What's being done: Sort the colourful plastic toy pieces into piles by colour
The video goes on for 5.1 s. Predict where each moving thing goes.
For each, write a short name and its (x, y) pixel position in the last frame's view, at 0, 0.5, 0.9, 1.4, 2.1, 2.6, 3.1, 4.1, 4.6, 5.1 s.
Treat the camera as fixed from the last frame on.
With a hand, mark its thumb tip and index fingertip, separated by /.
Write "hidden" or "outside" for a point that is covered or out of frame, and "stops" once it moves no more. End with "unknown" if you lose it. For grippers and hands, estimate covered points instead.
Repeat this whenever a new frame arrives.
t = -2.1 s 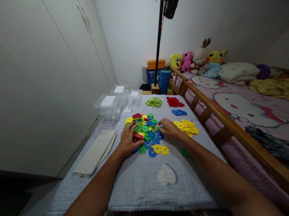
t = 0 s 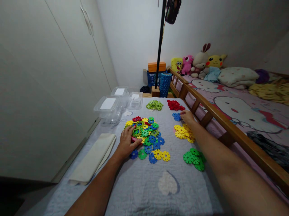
green snowflake disc: (155, 126) (155, 126) (155, 125) (177, 130) (190, 153) hidden hidden hidden hidden hidden
yellow snowflake disc: (166, 156) (166, 156) (166, 156) (166, 156) (166, 156) (166, 155) (177, 144) hidden hidden hidden
yellow snowflake disc: (158, 154) (158, 154) (158, 154) (158, 154) (158, 154) (158, 154) (158, 154) (158, 154) (158, 153) (177, 135)
left hand: (140, 138)/(137, 127) (143, 145)/(137, 128) (142, 144)/(137, 128) (142, 144)/(137, 128) (137, 135)/(136, 129) (137, 134)/(136, 129) (137, 135)/(136, 130) stops
right hand: (179, 116)/(180, 115) (161, 125)/(159, 124) (156, 126)/(153, 126) (178, 126)/(175, 129) (194, 156)/(188, 155) (167, 156)/(164, 153) (179, 141)/(177, 142) (173, 132)/(171, 132) (157, 156)/(160, 151) (178, 134)/(179, 134)

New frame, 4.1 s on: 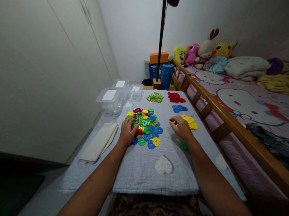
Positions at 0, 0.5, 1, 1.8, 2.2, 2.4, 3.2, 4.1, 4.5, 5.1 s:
yellow snowflake disc: (156, 142) (156, 140) (174, 125) (193, 125) hidden hidden hidden hidden hidden hidden
blue snowflake disc: (159, 130) (159, 130) (159, 130) (159, 130) (159, 130) (160, 129) (179, 110) (182, 107) hidden hidden
right hand: (171, 122)/(170, 123) (156, 144)/(158, 139) (176, 124)/(177, 124) (195, 123)/(195, 123) (174, 121)/(173, 122) (160, 133)/(158, 131) (180, 110)/(179, 112) (183, 107)/(181, 108) (177, 117)/(177, 117) (179, 112)/(177, 111)

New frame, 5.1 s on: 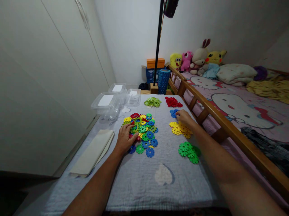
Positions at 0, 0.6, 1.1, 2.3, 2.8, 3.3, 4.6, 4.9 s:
blue snowflake disc: (150, 135) (150, 135) (149, 136) (181, 114) (182, 113) (182, 113) (180, 112) (186, 114)
left hand: (137, 132)/(135, 127) (139, 140)/(135, 125) (139, 137)/(134, 124) (136, 133)/(133, 124) stops
right hand: (178, 116)/(175, 116) (162, 124)/(160, 122) (151, 136)/(149, 133) (182, 113)/(182, 112) unknown

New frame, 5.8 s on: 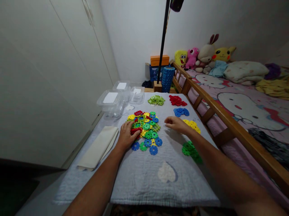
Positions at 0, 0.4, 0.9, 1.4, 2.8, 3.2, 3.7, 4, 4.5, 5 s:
lime green gear piece: (156, 127) (156, 127) (161, 112) (158, 98) hidden hidden hidden hidden hidden hidden
small red connector piece: (149, 118) (149, 118) (149, 118) (149, 118) (150, 117) (152, 113) (153, 113) (158, 108) (183, 100) hidden
left hand: (139, 130)/(136, 122) (137, 129)/(136, 123) (136, 128)/(135, 124) (135, 127)/(135, 124) (137, 130)/(136, 123) (142, 123)/(140, 117) (134, 115)/(135, 114) (137, 116)/(136, 112) stops
right hand: (165, 125)/(165, 124) (159, 130)/(157, 125) (163, 113)/(165, 112) (158, 98)/(162, 97) (150, 119)/(149, 119) (154, 115)/(153, 115) (154, 114)/(153, 115) (158, 110)/(158, 109) (183, 101)/(183, 101) unknown

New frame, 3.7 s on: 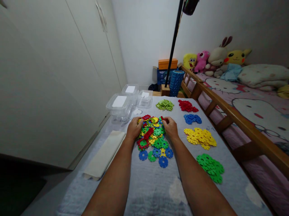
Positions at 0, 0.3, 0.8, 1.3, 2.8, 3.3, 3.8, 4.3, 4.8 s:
small red connector piece: (163, 119) (168, 114) (195, 106) hidden hidden hidden hidden hidden hidden
red snowflake disc: (146, 118) (146, 118) (146, 118) (146, 118) (175, 104) (188, 104) hidden hidden hidden
left hand: (142, 120)/(143, 119) (145, 121)/(144, 117) (147, 123)/(145, 119) (146, 123)/(145, 119) (142, 119)/(141, 116) (142, 119)/(142, 117) (142, 119)/(142, 117) (143, 120)/(144, 118) (144, 121)/(144, 119)
right hand: (163, 121)/(162, 121) (168, 116)/(167, 115) (194, 107)/(194, 106) unknown

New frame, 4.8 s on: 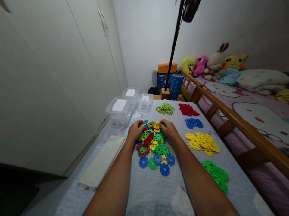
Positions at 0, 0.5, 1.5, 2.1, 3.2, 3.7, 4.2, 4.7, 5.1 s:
yellow snowflake disc: (157, 125) (175, 119) (209, 137) hidden hidden hidden hidden hidden hidden
lime green plastic piece: hidden hidden hidden hidden hidden hidden (154, 129) (157, 123) (165, 114)
right hand: (160, 125)/(157, 126) (177, 119)/(175, 120) (212, 138)/(210, 137) (188, 132)/(185, 133) (157, 133)/(155, 133) (153, 133)/(151, 129) (152, 134)/(151, 131) (157, 127)/(156, 127) (164, 114)/(163, 114)

